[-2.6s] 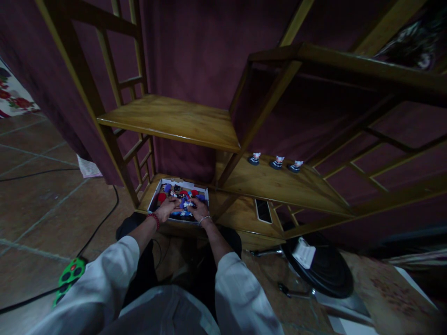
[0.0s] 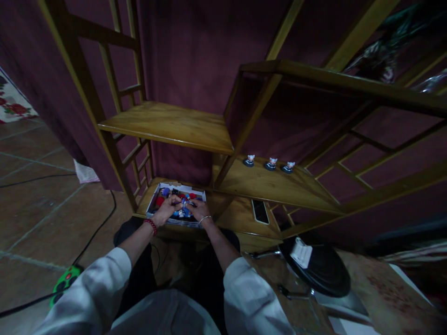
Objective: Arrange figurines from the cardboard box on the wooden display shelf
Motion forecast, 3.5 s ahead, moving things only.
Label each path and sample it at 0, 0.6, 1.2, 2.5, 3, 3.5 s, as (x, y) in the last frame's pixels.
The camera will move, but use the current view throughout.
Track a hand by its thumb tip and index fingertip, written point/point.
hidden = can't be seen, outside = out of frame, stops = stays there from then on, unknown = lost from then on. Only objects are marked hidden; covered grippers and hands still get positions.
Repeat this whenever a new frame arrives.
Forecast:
left hand: (184, 206)/(182, 203) (184, 210)/(180, 206) (182, 210)/(179, 207) (177, 214)/(174, 211) (176, 210)/(177, 205) (177, 208)/(178, 203)
right hand: (186, 204)/(186, 203) (185, 206)/(184, 208) (184, 208)/(183, 206) stops

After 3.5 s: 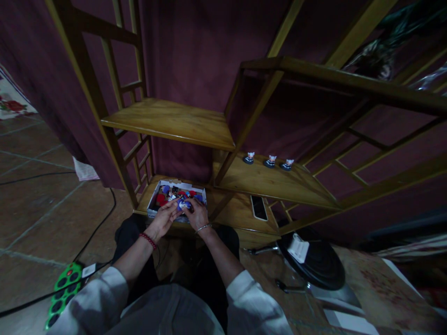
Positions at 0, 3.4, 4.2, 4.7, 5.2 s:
small blue-purple and white figurine: (183, 205) (187, 204) (192, 202) (198, 203) (204, 206)
right hand: (185, 207)/(183, 202) (186, 210)/(185, 198) (193, 206)/(194, 199) (198, 208)/(199, 200) (205, 208)/(205, 201)

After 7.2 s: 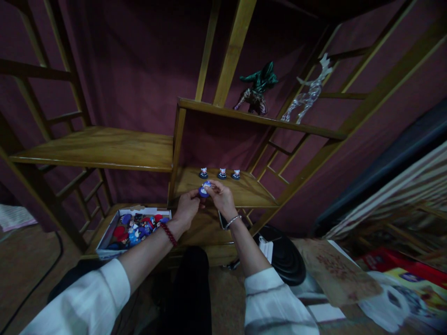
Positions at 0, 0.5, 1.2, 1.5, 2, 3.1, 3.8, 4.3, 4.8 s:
small blue-purple and white figurine: (204, 191) (202, 188) (202, 188) (203, 188) (203, 188) (204, 188) (206, 186) (206, 183) (202, 179)

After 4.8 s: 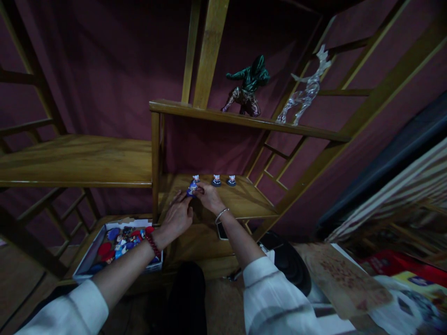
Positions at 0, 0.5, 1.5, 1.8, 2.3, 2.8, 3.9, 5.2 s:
right hand: (193, 192)/(191, 188) (193, 194)/(190, 187) (197, 187)/(198, 177) (196, 187)/(197, 178) (195, 186)/(196, 179) (195, 187)/(196, 179) (198, 193)/(198, 187) (195, 199)/(193, 188)

